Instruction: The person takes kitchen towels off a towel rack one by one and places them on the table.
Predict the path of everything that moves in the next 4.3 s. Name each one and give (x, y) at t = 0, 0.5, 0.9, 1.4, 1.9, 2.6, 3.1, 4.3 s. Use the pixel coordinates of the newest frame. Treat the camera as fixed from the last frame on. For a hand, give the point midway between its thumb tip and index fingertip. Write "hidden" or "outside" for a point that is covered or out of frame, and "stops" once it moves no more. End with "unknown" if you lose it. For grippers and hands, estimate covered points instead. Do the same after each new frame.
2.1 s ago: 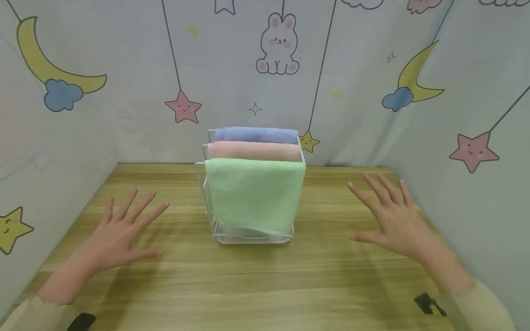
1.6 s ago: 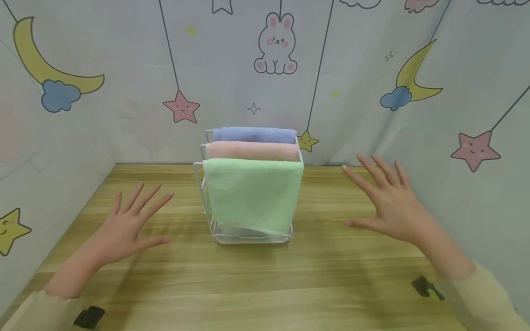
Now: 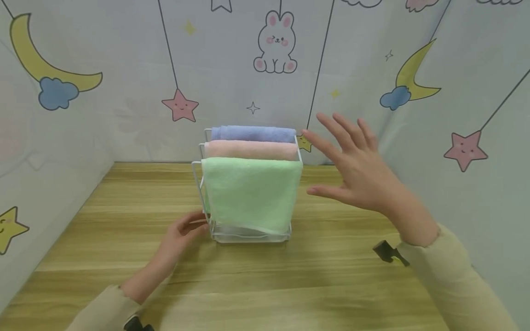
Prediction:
green towel: (252, 193) (252, 193) (252, 193) (252, 193) (252, 193) (251, 193) (251, 193) (254, 182)
right hand: (301, 162) (288, 164) (280, 170) (262, 169) (257, 174) (253, 173) (257, 169) (250, 152)

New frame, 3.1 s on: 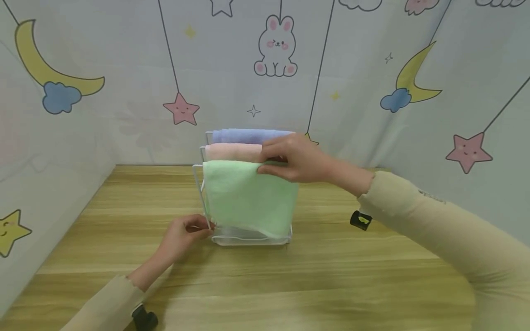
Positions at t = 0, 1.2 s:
green towel: (252, 196) (254, 185)
right hand: (258, 172) (250, 155)

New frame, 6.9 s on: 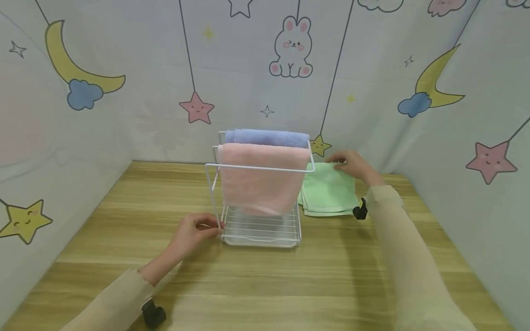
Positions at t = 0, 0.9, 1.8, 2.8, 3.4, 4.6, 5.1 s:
right hand: (325, 165) (323, 146) (306, 135) (264, 147) (255, 156) (256, 154) (255, 151)

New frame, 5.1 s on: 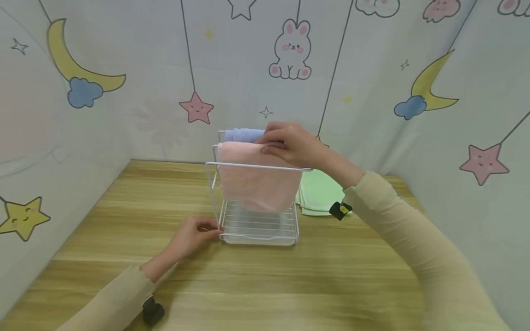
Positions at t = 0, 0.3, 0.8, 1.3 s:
right hand: (254, 149) (257, 143) (260, 137) unknown

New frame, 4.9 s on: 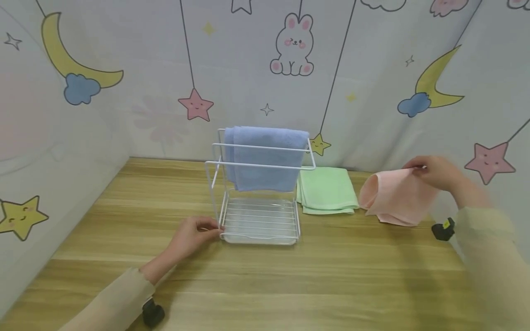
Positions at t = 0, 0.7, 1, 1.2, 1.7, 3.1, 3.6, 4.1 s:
pink towel: (399, 195) (391, 190) (391, 191) (391, 191) (388, 190) (378, 195) stops
right hand: (401, 170) (385, 164) (385, 163) (385, 163) (384, 163) (388, 129) (376, 108) (348, 94)

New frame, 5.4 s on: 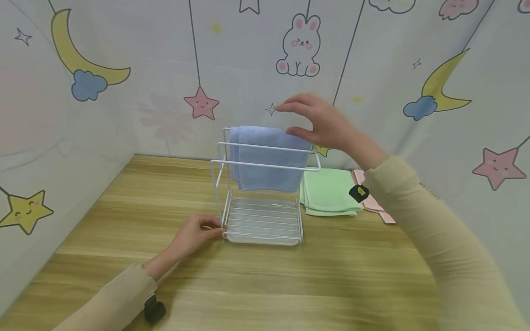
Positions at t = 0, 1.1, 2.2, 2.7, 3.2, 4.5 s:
blue towel: (270, 159) (270, 159) (269, 159) (270, 157) (273, 148) hidden
right hand: (277, 122) (270, 138) (273, 134) (273, 129) (274, 114) unknown

